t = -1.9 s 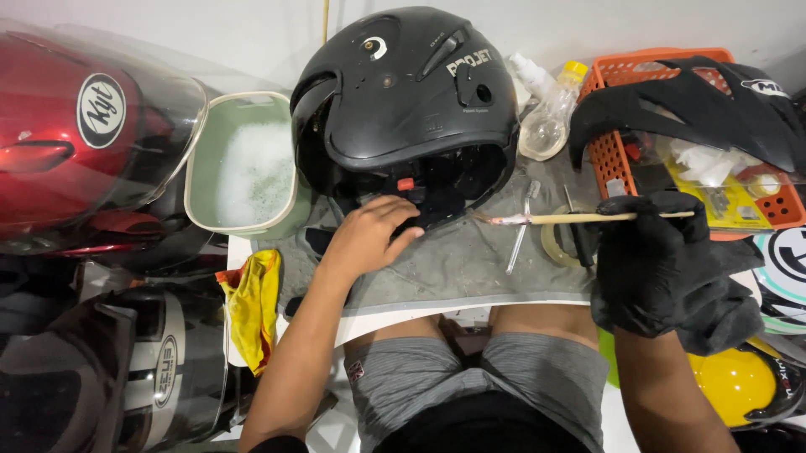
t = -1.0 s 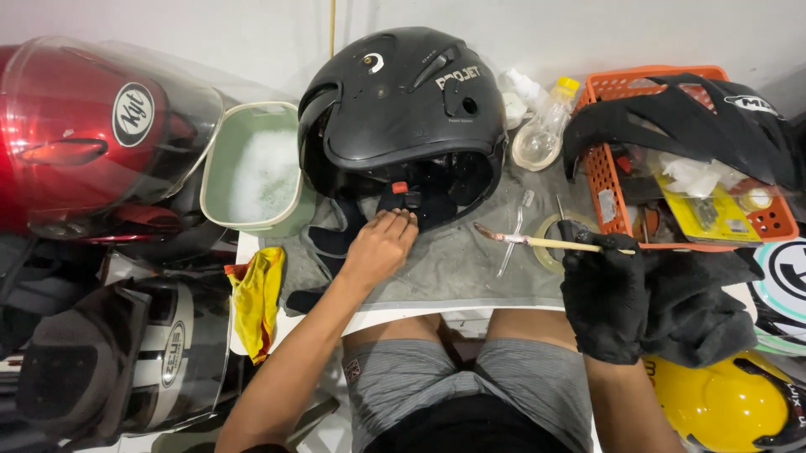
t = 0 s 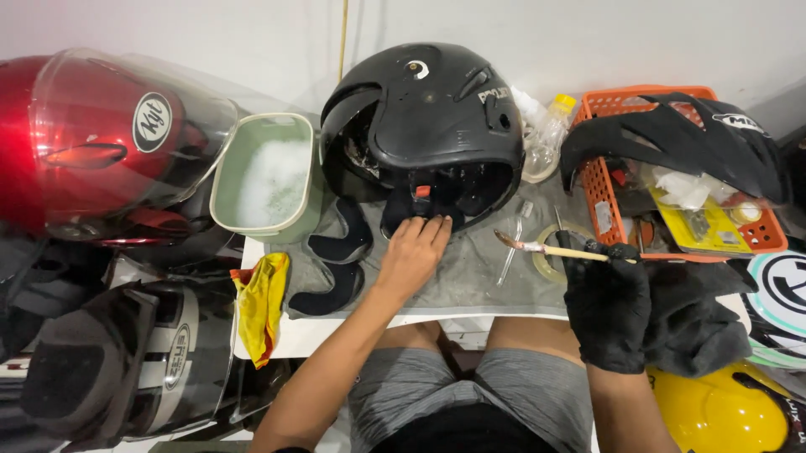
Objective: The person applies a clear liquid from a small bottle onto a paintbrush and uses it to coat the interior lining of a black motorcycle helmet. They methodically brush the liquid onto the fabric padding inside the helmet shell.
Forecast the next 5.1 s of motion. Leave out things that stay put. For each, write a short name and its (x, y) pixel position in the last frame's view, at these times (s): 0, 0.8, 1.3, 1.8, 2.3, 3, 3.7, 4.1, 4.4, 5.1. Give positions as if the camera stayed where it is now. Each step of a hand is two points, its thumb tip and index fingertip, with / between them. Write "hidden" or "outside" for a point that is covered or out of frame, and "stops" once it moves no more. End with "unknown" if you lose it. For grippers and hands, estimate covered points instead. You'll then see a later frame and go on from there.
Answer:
wooden-handled paintbrush: (563, 253) (570, 256) (476, 283) (454, 292) (433, 284) (481, 267) (462, 274) (415, 263) (429, 270) (445, 275)
left hand: (440, 232)/(450, 222) (505, 345)/(502, 333) (492, 327)/(495, 317) (465, 316)/(476, 320) (442, 303)/(455, 306) (421, 304)/(431, 329) (459, 283)/(488, 296) (421, 272)/(442, 272) (435, 283)/(447, 271) (448, 285)/(471, 291)
right hand: (615, 257)/(617, 255) (626, 281)/(622, 266) (511, 357)/(499, 343) (479, 378)/(478, 362) (500, 344)/(481, 335) (502, 320)/(501, 352) (488, 327)/(482, 377) (507, 319)/(473, 348) (539, 322)/(507, 320) (474, 340)/(468, 354)

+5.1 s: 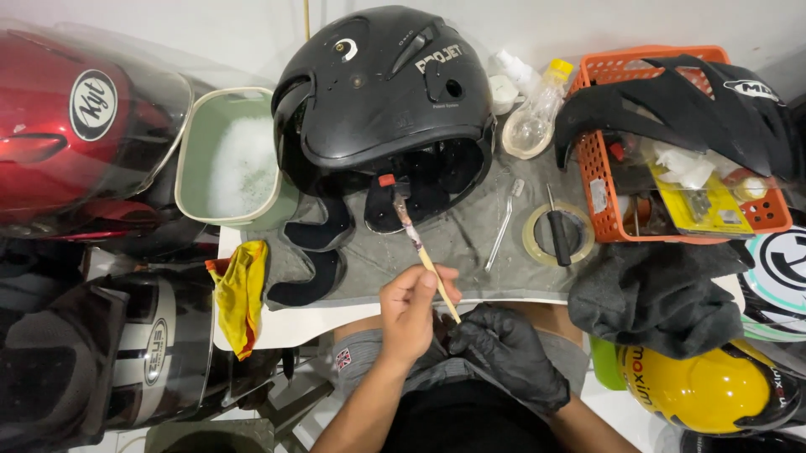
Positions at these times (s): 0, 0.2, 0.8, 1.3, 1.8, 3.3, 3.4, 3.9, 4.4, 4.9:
wooden-handled paintbrush: (428, 262) (434, 260) (429, 262) (425, 266) (430, 263) (428, 255) (429, 256) (425, 267) (432, 287) (444, 282)
left hand: (430, 274)/(455, 278) (442, 283)/(459, 274) (429, 277)/(460, 283) (445, 284)/(456, 281) (444, 294)/(464, 281) (434, 274)/(451, 302) (437, 277)/(453, 304) (428, 289)/(458, 308) (438, 309)/(455, 329) (449, 307)/(452, 328)

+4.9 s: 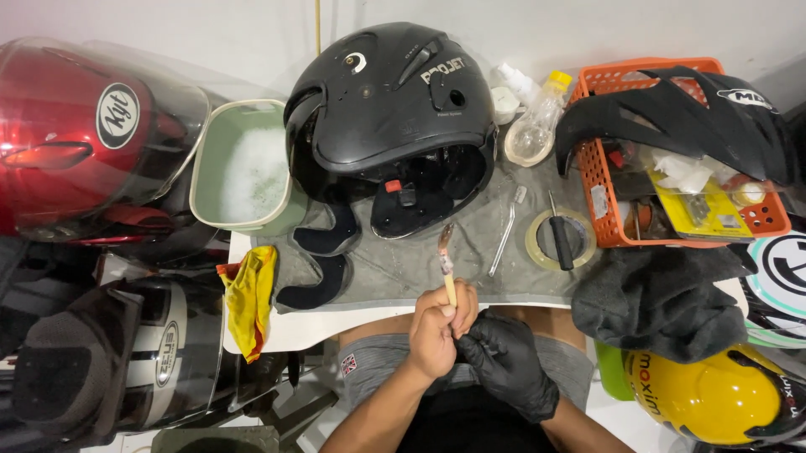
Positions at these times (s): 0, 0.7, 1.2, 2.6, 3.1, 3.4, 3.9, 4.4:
wooden-handled paintbrush: (450, 284) (453, 268) (476, 250) (441, 257) (447, 254) (444, 254) (439, 266) (442, 262)
left hand: (454, 308)/(457, 329) (465, 304)/(469, 314) (416, 285)/(429, 295) (450, 295)/(478, 299) (466, 312)/(481, 287) (459, 302)/(478, 297) (462, 314)/(478, 299) (465, 306)/(478, 290)
right hand: (460, 335)/(455, 337) (467, 328)/(460, 327) (485, 317)/(478, 336) (467, 330)/(456, 344) (473, 327)/(455, 319) (469, 329)/(457, 336) (469, 327)/(454, 317) (474, 319)/(459, 304)

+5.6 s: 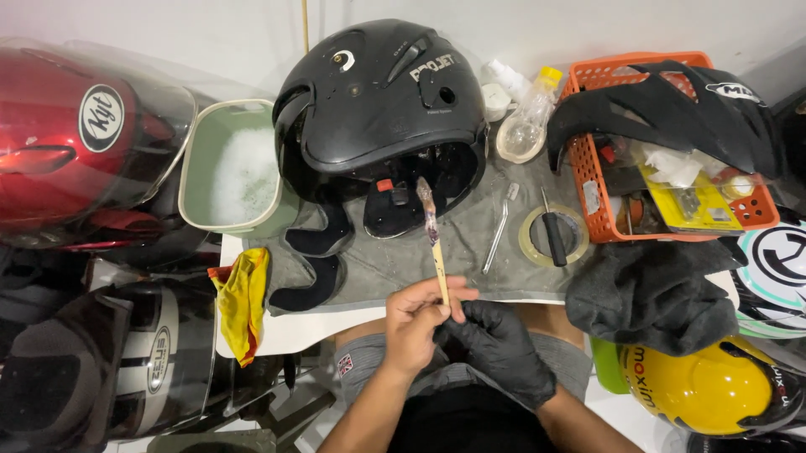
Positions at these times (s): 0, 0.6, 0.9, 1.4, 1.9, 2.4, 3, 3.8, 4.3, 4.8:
wooden-handled paintbrush: (437, 253) (484, 255) (483, 253) (485, 257) (488, 253) (510, 255) (602, 251) (530, 290) (527, 244) (505, 270)
left hand: (445, 309)/(460, 282) (460, 311)/(484, 309) (468, 323)/(486, 301) (464, 313)/(481, 320) (469, 310)/(490, 308) (468, 315)/(488, 296) (456, 346)/(433, 360) (475, 361)/(485, 379) (442, 362)/(426, 304) (475, 334)/(487, 338)
right hand: (453, 321)/(443, 316) (473, 281)/(456, 277) (476, 280)/(460, 281) (477, 283)/(461, 283) (482, 279)/(466, 281) (508, 269)/(488, 281) (595, 270)/(576, 282) (523, 306)/(514, 295) (514, 268)/(498, 268) (494, 287)/(481, 284)

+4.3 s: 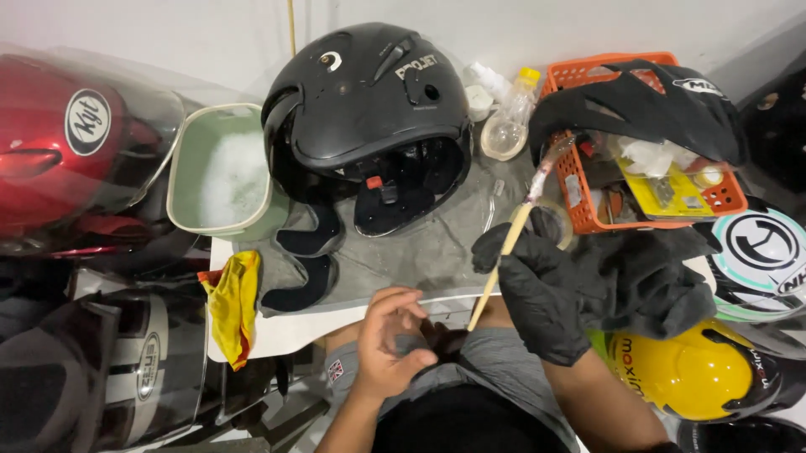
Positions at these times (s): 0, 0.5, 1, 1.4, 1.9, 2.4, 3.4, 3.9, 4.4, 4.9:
wooden-handled paintbrush: (513, 235) (493, 263) (501, 279) (499, 280) (503, 283) (511, 285) (491, 268) (488, 259) (494, 261) (496, 252)
left hand: (434, 354)/(417, 298) (466, 327)/(477, 331) (478, 350)/(487, 353) (474, 349)/(471, 367) (467, 348)/(467, 363) (477, 360)/(500, 372) (471, 353)/(477, 357) (472, 342)/(483, 350) (471, 331)/(486, 343) (465, 333)/(477, 343)
right hand: (501, 259)/(485, 260) (483, 279)/(470, 277) (493, 294)/(477, 295) (493, 295)/(478, 298) (498, 299)/(476, 308) (499, 303)/(484, 318) (485, 281)/(469, 296) (490, 275)/(470, 288) stops

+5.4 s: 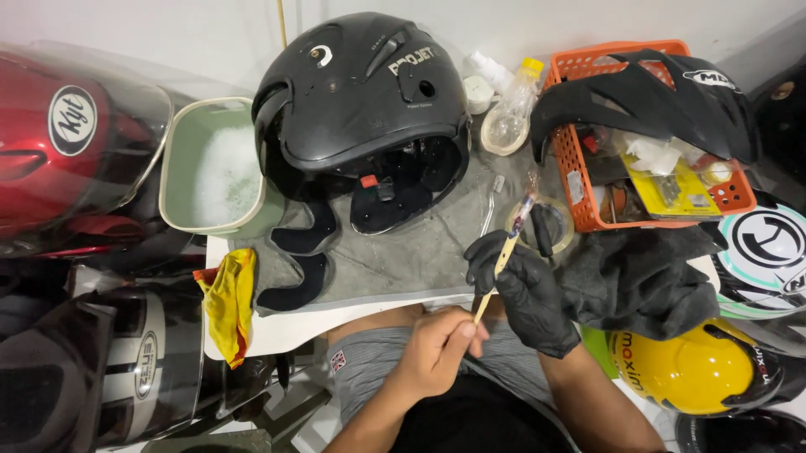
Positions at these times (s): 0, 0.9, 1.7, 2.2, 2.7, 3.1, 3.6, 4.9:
wooden-handled paintbrush: (505, 254) (497, 287) (472, 266) (489, 270) (489, 284) (491, 259) (474, 237) (478, 252)
left hand: (473, 326)/(484, 338) (478, 361)/(474, 368) (444, 322)/(462, 347) (453, 344)/(484, 338) (447, 317)/(437, 356) (462, 335)/(486, 339) (436, 298)/(456, 318) (452, 306)/(468, 314)
right hand: (502, 273)/(479, 289) (498, 300)/(478, 316) (462, 278)/(442, 292) (484, 277)/(462, 298) (480, 292)/(459, 307) (466, 270)/(449, 276) (444, 241)/(427, 248) (450, 260)/(439, 270)

